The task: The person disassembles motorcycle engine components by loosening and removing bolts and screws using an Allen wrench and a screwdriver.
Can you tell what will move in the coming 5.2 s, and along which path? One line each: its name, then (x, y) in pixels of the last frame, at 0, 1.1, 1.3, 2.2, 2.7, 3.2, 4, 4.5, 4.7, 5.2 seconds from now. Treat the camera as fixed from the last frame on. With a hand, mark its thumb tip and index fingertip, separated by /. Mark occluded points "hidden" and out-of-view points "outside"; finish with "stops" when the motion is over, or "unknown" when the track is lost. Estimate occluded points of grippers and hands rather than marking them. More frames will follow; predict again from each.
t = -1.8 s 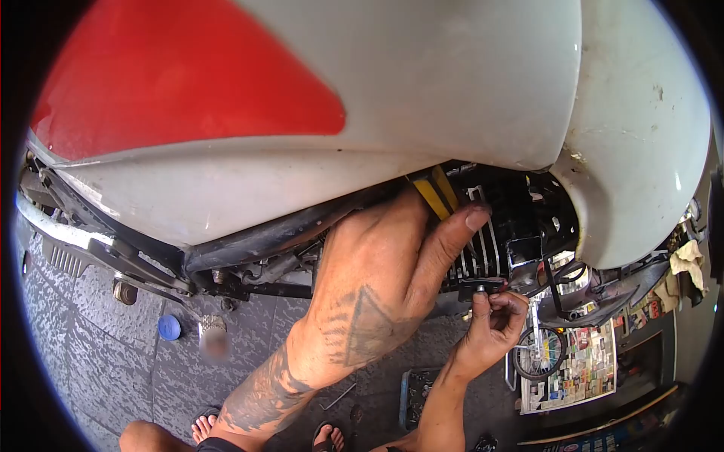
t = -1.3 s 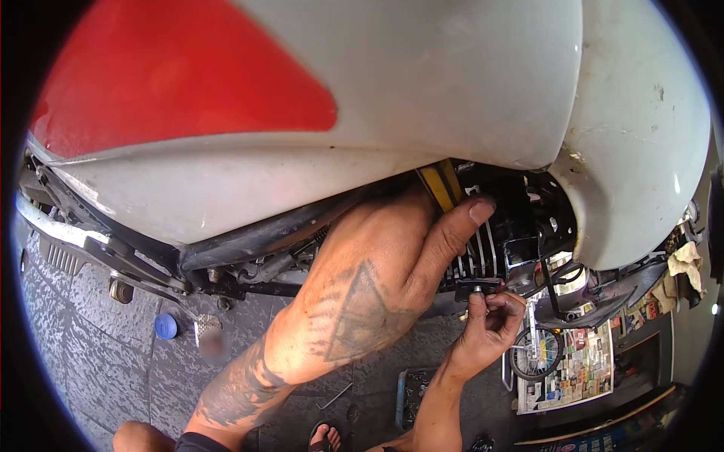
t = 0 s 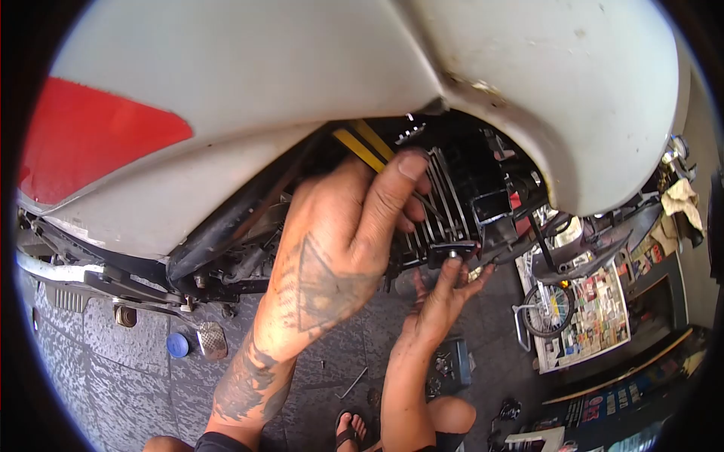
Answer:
yellow and black screwdriver: (371, 153) (386, 159) (379, 162) (364, 170) (356, 168) (357, 169) (351, 168) (360, 186) stops
left hand: (410, 152)/(416, 193) (417, 170)/(402, 203) (408, 180)/(406, 199) (394, 165)/(408, 206) (379, 162)/(425, 202) (366, 166)/(430, 204) (340, 165)/(418, 203) (368, 177)/(420, 217) stops

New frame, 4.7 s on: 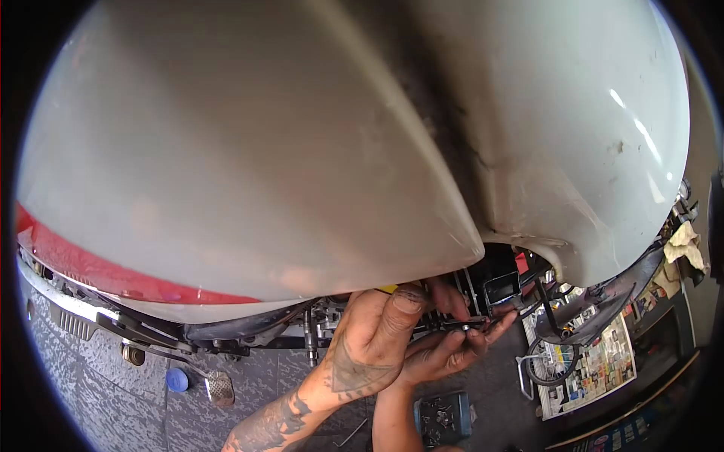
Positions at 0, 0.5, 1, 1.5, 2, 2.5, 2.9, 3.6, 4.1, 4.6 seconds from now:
yellow and black screwdriver: (389, 288) (386, 285) (390, 280) (390, 280) (390, 277) (391, 277) (392, 277) (390, 272) stops
right hand: (463, 332)/(468, 332) (461, 332)/(464, 331) (459, 333)/(466, 330) (461, 331)/(466, 329) (467, 331)/(466, 331) (468, 328)/(461, 333) (465, 330)/(465, 330) (461, 332)/(470, 333) (445, 332)/(471, 335) (463, 352)/(502, 337)

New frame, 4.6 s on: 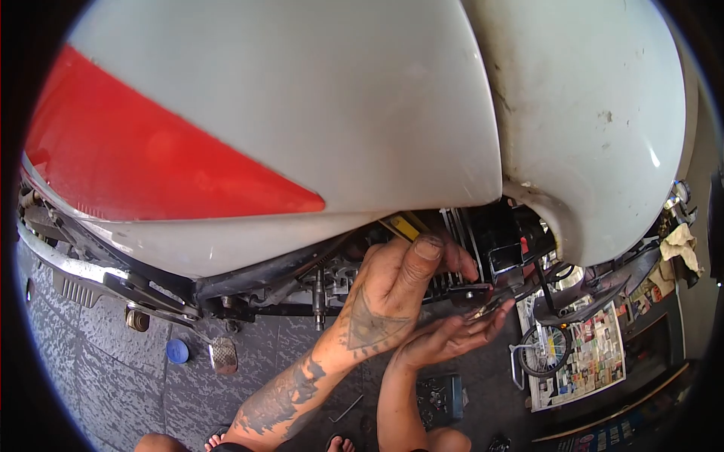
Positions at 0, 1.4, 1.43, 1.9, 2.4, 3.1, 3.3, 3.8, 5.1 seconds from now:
silver Allen wrench: (348, 408) (462, 359) (468, 358) (482, 340) (478, 336) (478, 344) (480, 340) (483, 353) (479, 346)
right hand: (466, 320)/(503, 309) (462, 389)/(468, 377) (468, 392)/(473, 377) (492, 385)/(492, 365) (486, 384)/(491, 369) (505, 378)/(487, 354) (512, 377)/(506, 349) (494, 413)/(487, 363) (499, 411)/(494, 364)

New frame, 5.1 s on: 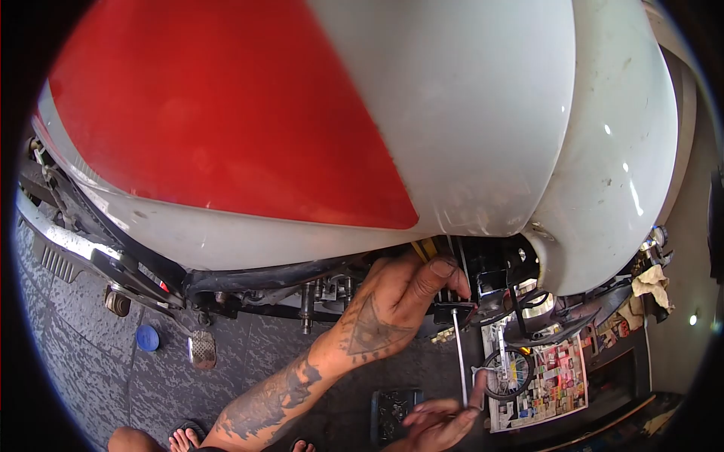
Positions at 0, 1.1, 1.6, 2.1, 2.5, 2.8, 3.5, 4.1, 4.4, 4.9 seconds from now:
yellow and black screwdriver: (425, 249) (420, 305) (369, 435) (312, 401) (309, 420) (319, 424) (310, 420) stops
silver Allen wrench: (460, 359) (457, 379) (509, 419) (379, 401) (369, 407) (376, 410) (354, 401) (364, 402) stops
dark threaded bolt: hidden hidden (288, 389) (288, 389) (288, 389) (288, 389) (288, 389) (283, 389) (288, 386) (323, 382)
left hand: (448, 257)/(446, 285) (456, 308)/(466, 292) outside/(402, 409) (313, 404)/(307, 400) (304, 422)/(306, 415) (314, 424)/(318, 418) (309, 369)/(305, 369) (447, 329)/(423, 317) (460, 323)/(423, 327) (466, 323)/(426, 323)
right hand: (478, 419)/(472, 378) (472, 410)/(465, 381) (485, 422)/(489, 405) (364, 404)/(357, 403) (344, 410)/(339, 410) (347, 415)/(343, 415) (331, 401)/(333, 398) (287, 393)/(292, 389) (291, 391)/(295, 387) (328, 383)/(330, 381)

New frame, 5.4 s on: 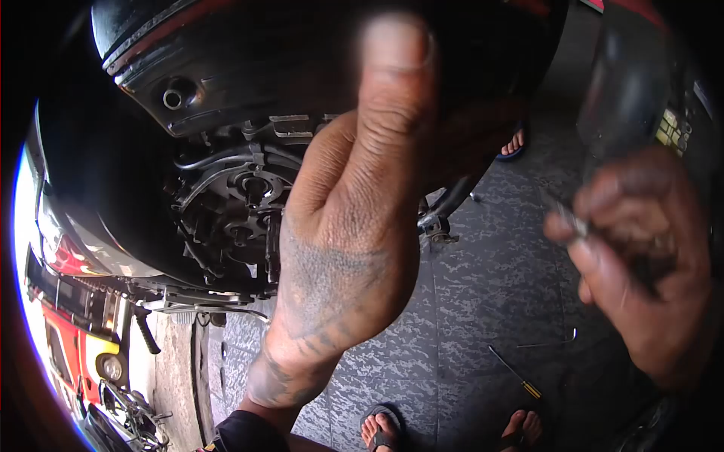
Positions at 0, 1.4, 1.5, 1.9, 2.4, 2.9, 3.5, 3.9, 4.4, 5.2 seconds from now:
yellow and black screwdriver: (521, 380) (521, 380) (521, 380) (521, 380) (545, 333) (602, 94) (579, 68) (566, 68) (550, 56) (547, 58)
dark threaded bolt: (569, 217) (475, 199) (463, 193) (465, 192) (486, 210) (494, 200) (542, 209) (526, 209) (500, 216) (494, 130)
left hand: (332, 53)/(449, 99) (482, 215)/(504, 212) (468, 216)/(484, 211) (444, 242)/(462, 202) (480, 243)/(490, 217) (476, 246)/(489, 213) (540, 251)/(529, 219) (518, 252)/(509, 215) (480, 246)/(482, 223) (460, 168)/(498, 172)
right hand: (592, 246)/(601, 201) (570, 255)/(572, 240) (554, 274)/(552, 267) (549, 340)/(552, 337) (539, 338)/(536, 321) (628, 119)/(603, 87) (594, 87)/(571, 58) (587, 87)/(563, 62) (565, 73)/(547, 49) (567, 77)/(549, 47)

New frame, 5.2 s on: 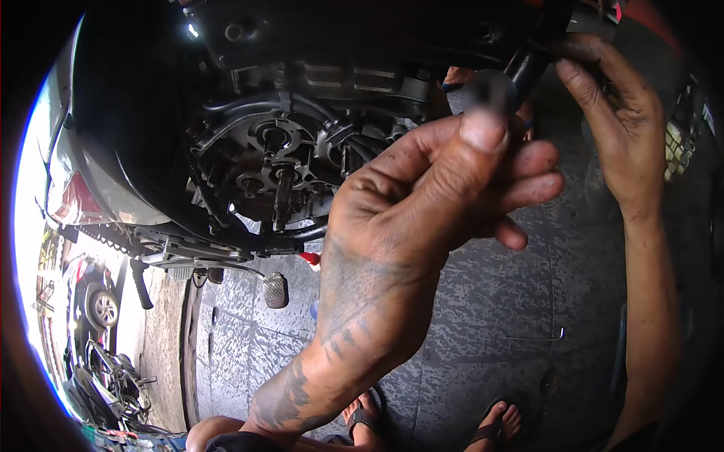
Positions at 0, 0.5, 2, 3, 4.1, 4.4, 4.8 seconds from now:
yellow and black screwdriver: (551, 49) (557, 51) hidden (625, 24) (646, 21) (643, 23) hidden
dark threaded bolt: (498, 96) (491, 39) (495, 25) (510, 28) (510, 22) (498, 28) (498, 25)
left hand: (466, 103)/(499, 130) (482, 42)/(506, 79) (452, 24)/(513, 49) (485, 31)/(522, 61) (475, 32)/(521, 48) (459, 27)/(512, 46) (467, 28)/(539, 57)

